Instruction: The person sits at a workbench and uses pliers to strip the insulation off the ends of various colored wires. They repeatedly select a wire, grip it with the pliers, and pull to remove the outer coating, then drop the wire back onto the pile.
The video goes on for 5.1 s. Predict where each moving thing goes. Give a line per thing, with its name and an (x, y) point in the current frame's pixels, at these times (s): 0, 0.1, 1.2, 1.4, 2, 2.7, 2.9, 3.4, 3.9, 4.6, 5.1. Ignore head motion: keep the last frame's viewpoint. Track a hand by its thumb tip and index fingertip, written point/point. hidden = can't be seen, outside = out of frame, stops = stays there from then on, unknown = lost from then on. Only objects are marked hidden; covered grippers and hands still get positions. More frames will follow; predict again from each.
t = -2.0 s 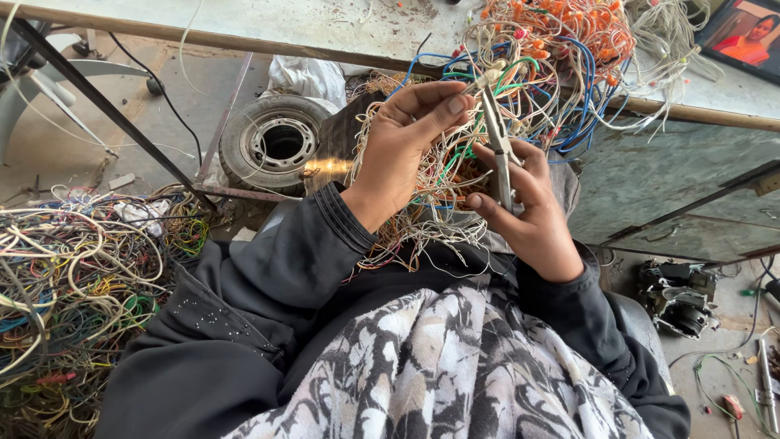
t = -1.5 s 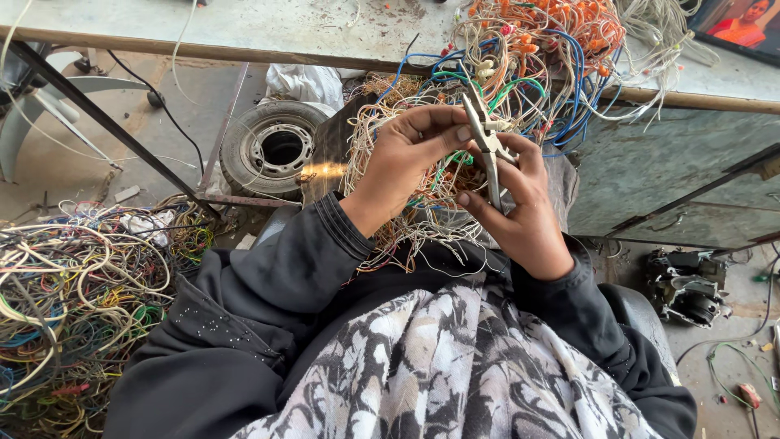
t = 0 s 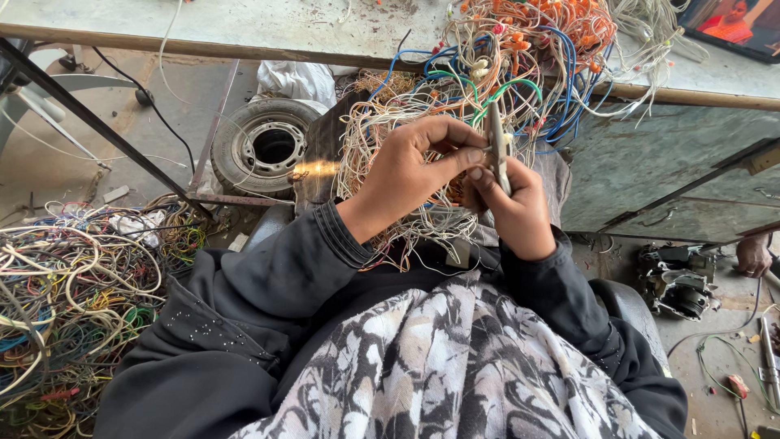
metal needle-nose pliers: (497, 149) (493, 149) (487, 155) (486, 159) (488, 161) (502, 154) (506, 155) (495, 152) (511, 161) (519, 155) (491, 162)
left hand: (475, 157)/(481, 144) (472, 153)/(478, 142) (470, 153)/(472, 146) (470, 150)/(473, 145) (463, 144)/(474, 138) (441, 112)/(445, 108) (407, 76)/(411, 76) (430, 114)/(414, 98) (487, 178)/(483, 155) (456, 104)/(463, 95) (450, 95)/(448, 87)
right hand: (477, 169)/(472, 179) (476, 174)/(466, 178) (472, 180)/(464, 184) (477, 177)/(461, 180) (481, 183)/(457, 173) (492, 177)/(467, 151) (508, 174)/(458, 155) (496, 165)/(450, 159) (524, 169)/(462, 187) (523, 168)/(464, 173) (492, 179)/(446, 178)

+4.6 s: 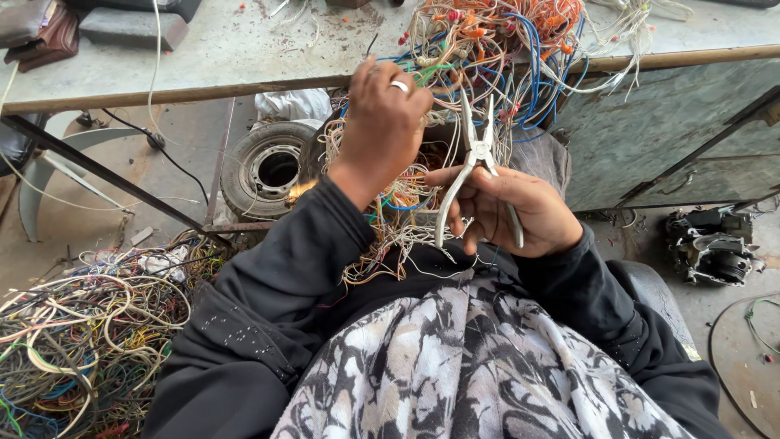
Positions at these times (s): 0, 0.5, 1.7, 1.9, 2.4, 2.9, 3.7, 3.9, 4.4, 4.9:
metal needle-nose pliers: (479, 155) (455, 165) (449, 165) (455, 162) (449, 164) (448, 163) (450, 163) (448, 164) (448, 166) (469, 235)
tangled bunch of white, green and blue wires: (397, 183) (385, 186) (387, 188) (389, 187) (388, 186) (387, 185) (389, 186) (391, 188) (387, 188) (381, 190)
left hand: (418, 111)/(423, 102) (403, 106)/(400, 99) (414, 137)/(431, 97) (418, 144)/(421, 123) (413, 145)/(421, 136) (420, 136)/(420, 124) (398, 123)/(411, 117) (396, 128)/(413, 113) (401, 127)/(410, 117) (400, 122)/(394, 112)
right hand: (482, 168)/(430, 179) (456, 181)/(415, 186) (452, 177)/(415, 189) (456, 173)/(415, 182) (453, 179)/(412, 186) (452, 178)/(410, 187) (452, 175)/(412, 183) (450, 175)/(411, 184) (451, 177)/(413, 187) (458, 261)/(421, 241)

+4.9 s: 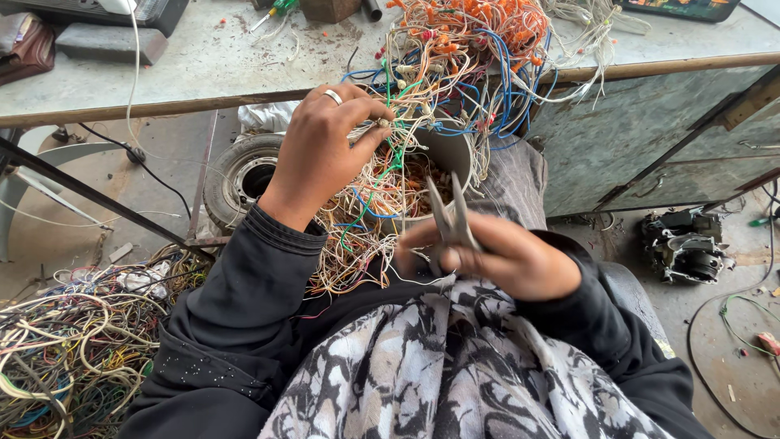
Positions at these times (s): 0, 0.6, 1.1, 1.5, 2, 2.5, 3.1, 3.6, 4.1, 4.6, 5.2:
metal needle-nose pliers: (456, 237) hidden hidden hidden hidden (456, 242) (421, 190) (431, 178) (426, 176) (426, 175) (436, 166)
tangled bunch of white, green and blue wires: (372, 195) (385, 195) (394, 187) (337, 184) (384, 183) (366, 188) (367, 191) (385, 186) (381, 187) (381, 187) (389, 183)
left hand: (388, 129)/(383, 120) (397, 128)/(391, 116) (419, 131)/(406, 119) (330, 132)/(309, 120) (419, 139)/(404, 128) (399, 130)/(387, 125) (408, 134)/(405, 123) (424, 168)/(424, 152) (420, 163)/(421, 147) (424, 163)/(421, 147) (432, 173)/(432, 158)
right hand: (446, 261)/(411, 244) outside/(555, 418) (566, 438)/(561, 401) outside/(527, 392) (575, 425)/(579, 381) (467, 279)/(446, 286) (422, 202)/(397, 193) (430, 192)/(406, 192) (433, 188)/(404, 181) (431, 184)/(403, 184) (419, 202)/(417, 203)

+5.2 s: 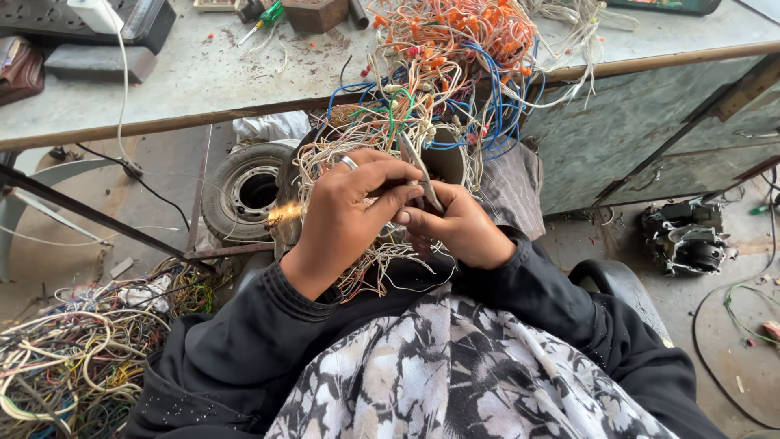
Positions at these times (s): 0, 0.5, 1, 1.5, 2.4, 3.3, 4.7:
metal needle-nose pliers: (420, 177) (409, 176) (426, 168) (419, 168) (417, 184) (417, 178) (490, 221)
left hand: (414, 188)/(414, 173) (390, 163)/(386, 154) (402, 174)/(403, 160) (391, 164)/(397, 152) (398, 171)/(398, 155) (399, 175)/(401, 159) (407, 159)/(408, 148)
right hand: (406, 214)/(404, 214) (421, 201)/(399, 182) (417, 190)/(415, 206) (412, 197)/(410, 191) (409, 216)/(420, 198) (420, 203)/(410, 186) (501, 252)/(480, 225)

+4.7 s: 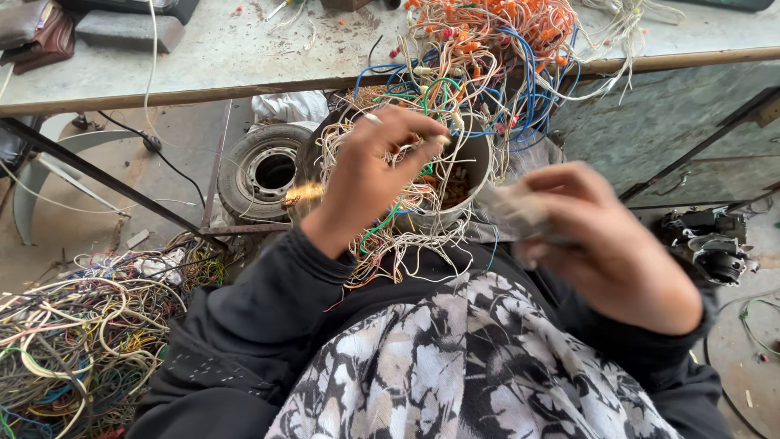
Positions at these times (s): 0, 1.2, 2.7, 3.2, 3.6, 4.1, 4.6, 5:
metal needle-nose pliers: (522, 215) (525, 130) (445, 168) (440, 169) (441, 160) (439, 164) (447, 163) (446, 166)
left hand: (438, 146)/(440, 135) (446, 122)/(454, 120) (435, 157)/(432, 141) (427, 158)/(427, 142) (435, 167)/(425, 147) (421, 155)/(411, 140) (421, 156)/(418, 137) (418, 158)/(414, 144)
right hand: (530, 247)/(511, 218) (537, 153)/(501, 124) (448, 187)/(437, 162) (443, 189)/(427, 155) (439, 189)/(427, 159) (435, 212)/(418, 178) (449, 202)/(452, 166) (448, 199)/(445, 186)

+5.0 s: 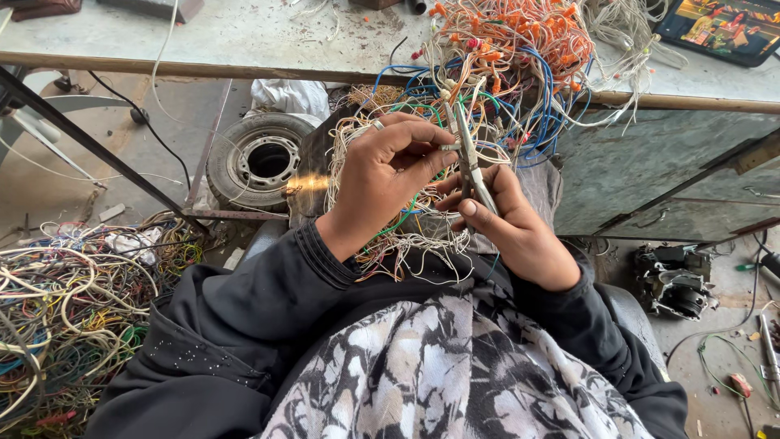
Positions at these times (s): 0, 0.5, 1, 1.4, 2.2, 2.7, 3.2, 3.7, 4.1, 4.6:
metal needle-nose pliers: (470, 168) (471, 165) (474, 163) (479, 168) (474, 165) (473, 174) (478, 172) (475, 173) (484, 173) (524, 142)
left hand: (449, 156)/(447, 142) (451, 150)/(453, 137) (453, 152)/(452, 139) (463, 166)/(464, 149) (452, 154)/(456, 139) (457, 162)/(457, 147) (463, 167)/(461, 150) (465, 172)/(463, 159) (471, 174)/(470, 158) (465, 161)/(462, 150)
right hand: (469, 201)/(466, 187) (476, 193)/(463, 182) (468, 190)/(476, 173) (466, 188)/(458, 171) (463, 192)/(476, 164) (460, 197)/(475, 178) (463, 189)/(483, 182) (461, 186)/(480, 181) (458, 190)/(485, 179) (501, 181)/(506, 158)

